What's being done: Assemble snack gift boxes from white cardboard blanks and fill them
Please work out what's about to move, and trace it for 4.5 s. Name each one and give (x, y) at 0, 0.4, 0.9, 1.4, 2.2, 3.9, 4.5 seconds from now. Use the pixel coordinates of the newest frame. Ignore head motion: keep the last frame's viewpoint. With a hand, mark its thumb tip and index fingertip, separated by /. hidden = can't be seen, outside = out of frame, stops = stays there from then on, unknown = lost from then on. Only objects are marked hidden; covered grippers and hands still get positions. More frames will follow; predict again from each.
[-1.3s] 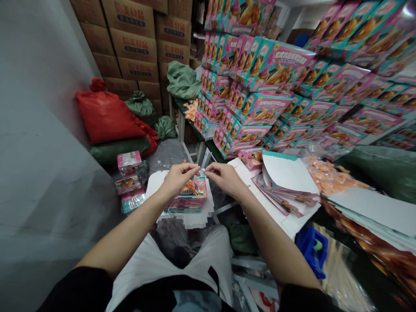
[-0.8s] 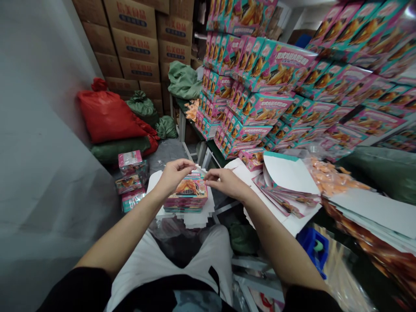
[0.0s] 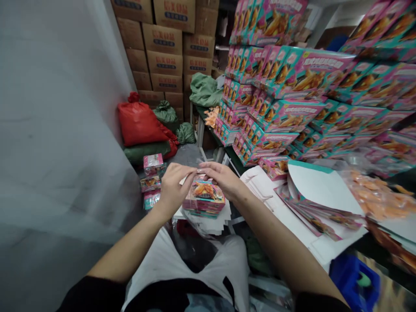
clear plastic wrapping bag: (197, 210) (183, 215) (181, 215) (184, 214) (178, 166) (221, 180) (221, 174)
left hand: (194, 171)/(197, 173) (183, 166)/(188, 165) (184, 172)/(189, 178) (189, 172)/(193, 175) (164, 162)/(167, 160) (222, 189)/(221, 186) (227, 192)/(227, 188)
right hand: (200, 170)/(199, 165) (184, 168)/(181, 167) (186, 170)/(186, 173) (194, 164)/(188, 168) (252, 264)/(260, 275) outside (271, 286)/(272, 291)

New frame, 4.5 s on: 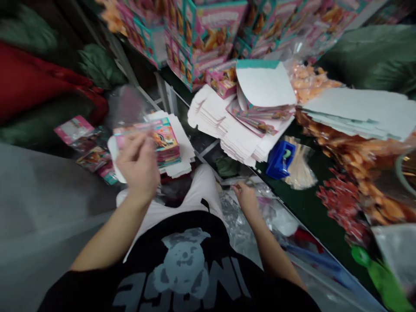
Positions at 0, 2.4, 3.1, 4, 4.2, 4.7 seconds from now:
clear plastic wrapping bag: (129, 113) hidden (134, 163) (149, 153) stops
left hand: (154, 138)/(153, 133) (184, 185)/(184, 158) (104, 157)/(107, 157) (116, 129)/(114, 134) (116, 130)/(113, 134) (118, 130)/(112, 137)

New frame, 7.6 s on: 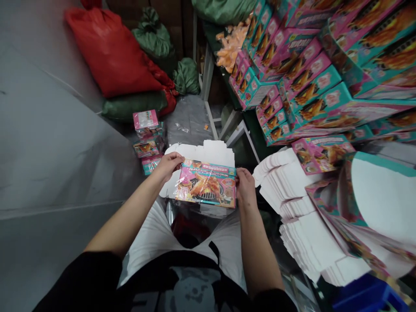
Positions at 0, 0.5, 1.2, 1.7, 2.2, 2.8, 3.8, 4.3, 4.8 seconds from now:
left hand: (186, 159)/(182, 161) (186, 158)/(181, 159) (186, 157)/(182, 159) (186, 159)/(184, 159) (184, 161)/(191, 162) (185, 163)/(189, 167) (198, 171)/(197, 166) (194, 164)/(195, 160) (167, 180)/(170, 174)
right hand: (236, 168)/(237, 172) (237, 167)/(239, 171) (236, 164)/(237, 168) (236, 167)/(236, 170) (235, 168)/(231, 166) (235, 171)/(229, 173) (220, 175)/(220, 166) (229, 173)/(227, 169) (242, 198)/(241, 188)

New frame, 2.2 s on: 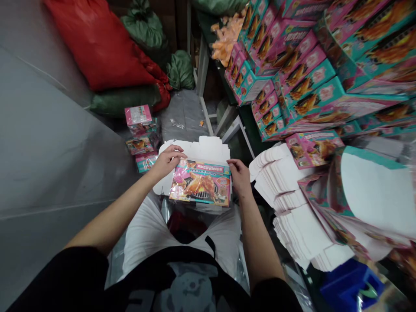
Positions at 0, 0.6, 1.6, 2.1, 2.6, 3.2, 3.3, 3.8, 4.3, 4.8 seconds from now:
clear plastic wrapping bag: (198, 199) (199, 202) (196, 202) (196, 201) (197, 201) (196, 204) (196, 203) (195, 198) (194, 194) (196, 191)
left hand: (179, 157)/(187, 158) (180, 159)/(185, 163) (193, 167)/(193, 162) (190, 160)/(190, 156) (162, 177)/(164, 170) (177, 208)/(174, 206) (178, 208)/(175, 204) (179, 202)/(175, 200) (181, 197)/(177, 199) (177, 189)/(175, 193)
right hand: (230, 163)/(227, 162) (230, 167)/(225, 168) (216, 171)/(216, 162) (225, 168)/(222, 165) (237, 193)/(236, 183) (218, 212)/(219, 212) (216, 212)/(219, 209) (208, 212)/(210, 211) (213, 202)/(213, 198) (215, 193)/(219, 198)

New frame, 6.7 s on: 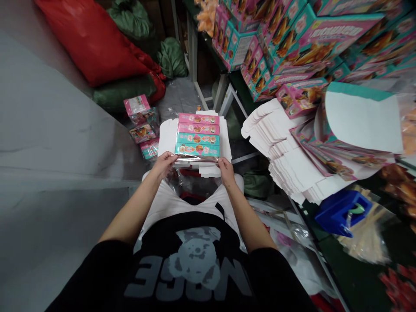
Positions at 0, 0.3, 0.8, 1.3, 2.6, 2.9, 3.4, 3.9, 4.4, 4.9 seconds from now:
stack of pink and teal snack boxes: (198, 136) (197, 136) (198, 135) (197, 135) (197, 116) (196, 115) stops
clear plastic wrapping bag: (196, 153) (196, 152) (197, 149) (197, 146) (196, 115) (194, 114) stops
left hand: (178, 156)/(173, 158) (178, 157)/(171, 159) (179, 158)/(171, 160) (178, 156)/(174, 156) (179, 105)/(173, 109) (179, 109)/(169, 112) (178, 121)/(171, 127) stops
right hand: (219, 158)/(215, 162) (218, 157)/(213, 162) (215, 159)/(215, 164) (215, 158)/(216, 163) (209, 103)/(212, 108) (209, 104)/(213, 108) (209, 101)/(213, 107) (211, 106)/(217, 111) (218, 114)/(221, 120) unknown

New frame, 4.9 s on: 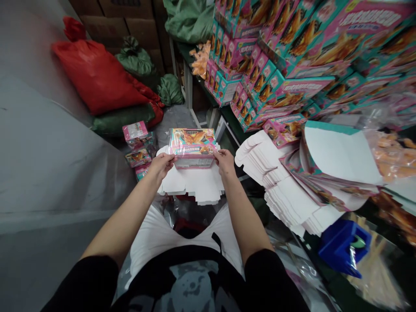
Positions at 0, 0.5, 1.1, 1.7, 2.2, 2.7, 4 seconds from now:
left hand: (176, 155)/(167, 158) (178, 154)/(168, 158) (173, 145)/(166, 146) (204, 149)/(206, 136) (206, 150)/(208, 136) stops

